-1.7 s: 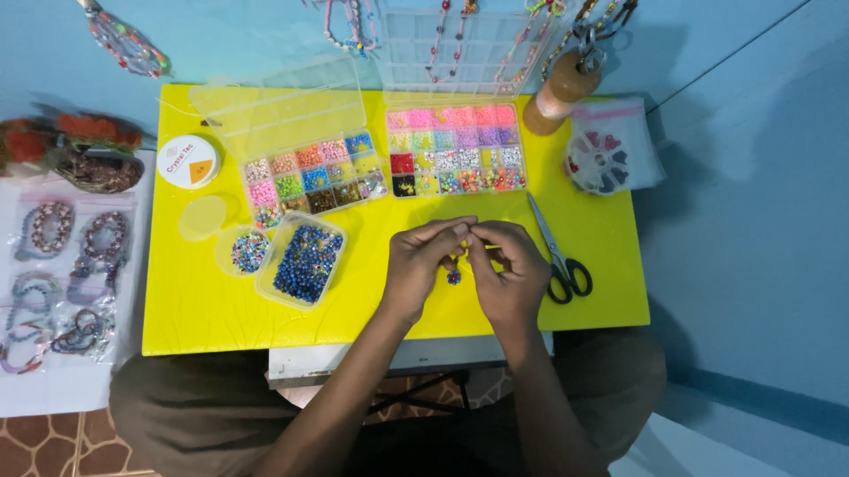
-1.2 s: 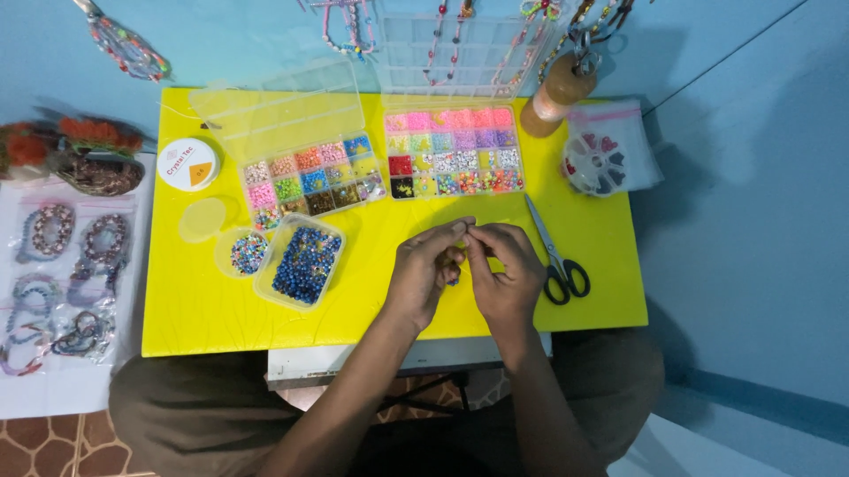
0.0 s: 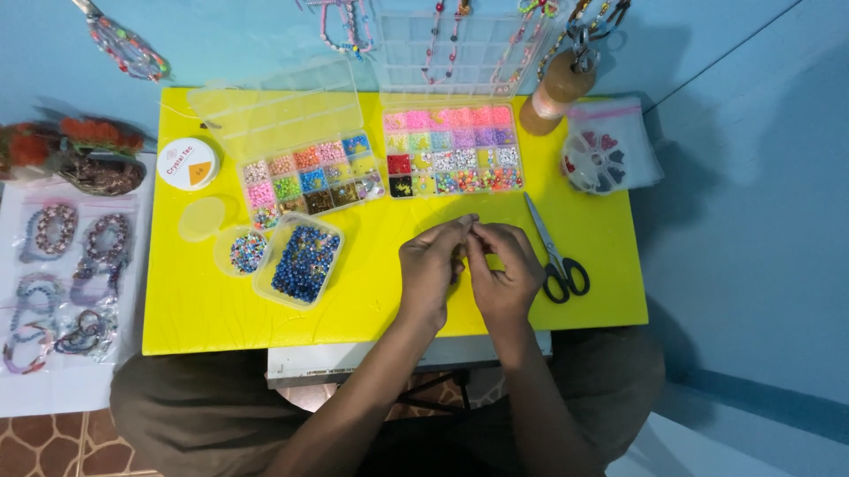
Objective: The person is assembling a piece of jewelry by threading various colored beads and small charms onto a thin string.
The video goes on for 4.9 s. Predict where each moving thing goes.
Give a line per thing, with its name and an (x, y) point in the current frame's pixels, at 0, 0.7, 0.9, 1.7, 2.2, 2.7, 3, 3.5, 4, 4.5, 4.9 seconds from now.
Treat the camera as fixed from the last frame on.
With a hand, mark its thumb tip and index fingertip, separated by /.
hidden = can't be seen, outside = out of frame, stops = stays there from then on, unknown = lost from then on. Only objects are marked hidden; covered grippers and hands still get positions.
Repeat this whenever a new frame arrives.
thin beaded string with blue flower charm: (458, 266) (456, 257) (456, 257) (455, 264) (458, 253) stops
left hand: (466, 224)/(473, 221) (427, 191)/(433, 185) (425, 189)/(432, 181) (467, 222)/(475, 211) (375, 203)/(383, 194) (342, 209)/(343, 203) (341, 213)/(343, 205) (337, 207)/(345, 200) (344, 202)/(338, 191) (342, 200)/(339, 191) (346, 189)/(352, 188)
right hand: (471, 233)/(475, 223) (476, 230)/(477, 227) (474, 232)/(476, 229) (470, 238)/(469, 225) (479, 235)/(476, 226) (503, 223)/(504, 216) (502, 223)/(503, 216) (496, 226)/(496, 221) stops

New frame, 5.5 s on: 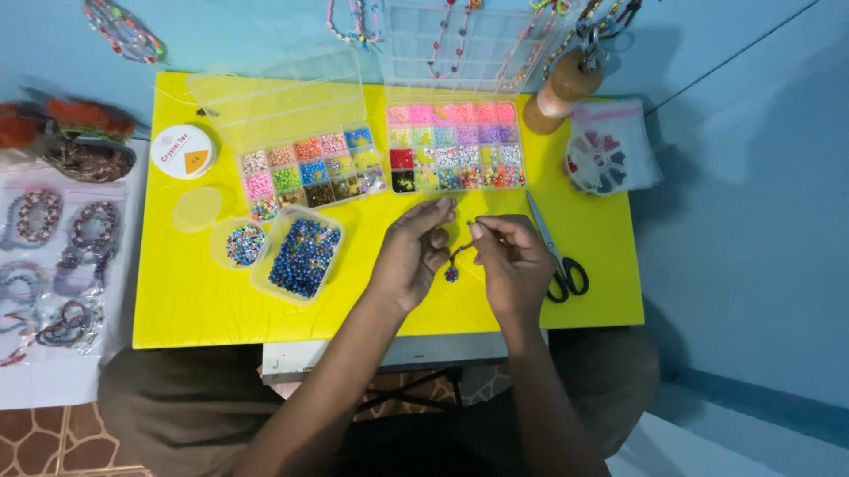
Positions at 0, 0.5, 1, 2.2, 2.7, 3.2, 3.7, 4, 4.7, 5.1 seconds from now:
left hand: (444, 200)/(453, 199) (454, 203)/(464, 208) (456, 202)/(467, 208) (461, 214)/(471, 210) (464, 216)/(472, 216) (430, 187)/(438, 184) (426, 186)/(434, 182) (442, 200)/(452, 195) (420, 200)/(421, 189) (335, 197)/(335, 192)
right hand: (477, 225)/(479, 219) (471, 229)/(472, 225) (470, 229)/(472, 224) (474, 226)/(477, 220) (475, 223)/(475, 216) (475, 226)/(478, 223) (468, 231)/(475, 220) (494, 234)/(492, 209) (478, 226)/(478, 219) (474, 227)/(474, 221)

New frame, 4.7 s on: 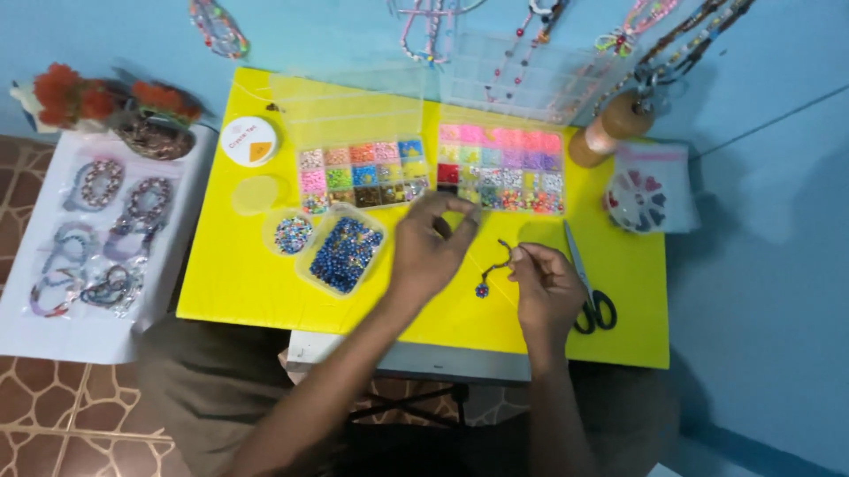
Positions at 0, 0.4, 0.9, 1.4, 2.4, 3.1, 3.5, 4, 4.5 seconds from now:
left hand: (471, 221)/(473, 211) (386, 207)/(387, 202) (395, 204)/(387, 202) (390, 199)/(394, 200) (508, 253)/(513, 228) (511, 253)/(516, 229) (511, 254)/(516, 231) (511, 258)/(514, 233) (506, 259)/(514, 228)

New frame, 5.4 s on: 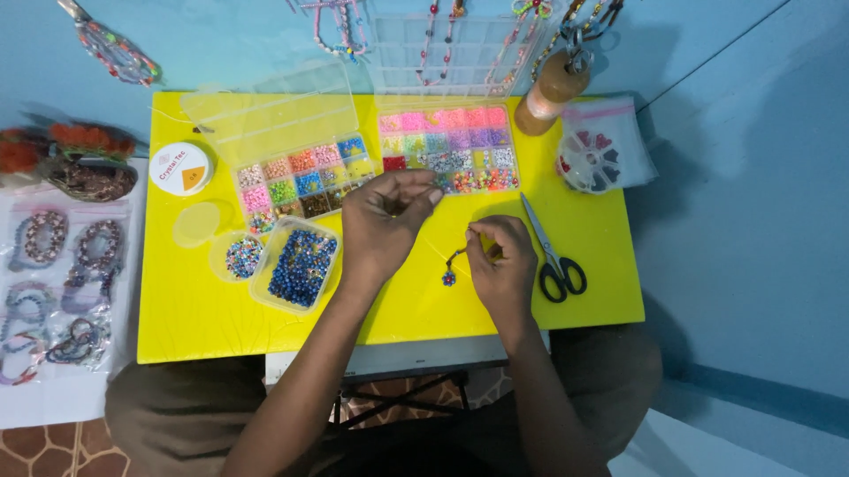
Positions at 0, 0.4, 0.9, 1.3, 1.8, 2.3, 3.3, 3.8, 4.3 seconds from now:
small blue bead: hidden hidden hidden hidden hidden hidden (316, 232) (433, 239) (452, 234)
left hand: (439, 197)/(434, 177) (444, 199)/(440, 181) (443, 208)/(441, 190) (449, 226)/(449, 207) (308, 235)/(321, 225) (307, 252)/(312, 249) (308, 231)/(324, 228) (424, 242)/(434, 236) (443, 231)/(462, 236)
right hand: (473, 231)/(470, 225) (476, 231)/(475, 225) (472, 230)/(476, 225) (464, 234)/(465, 218) (473, 227)/(472, 221) (472, 228)/(471, 223) (475, 230)/(476, 225) (469, 239)/(469, 233) (461, 246)/(465, 239)

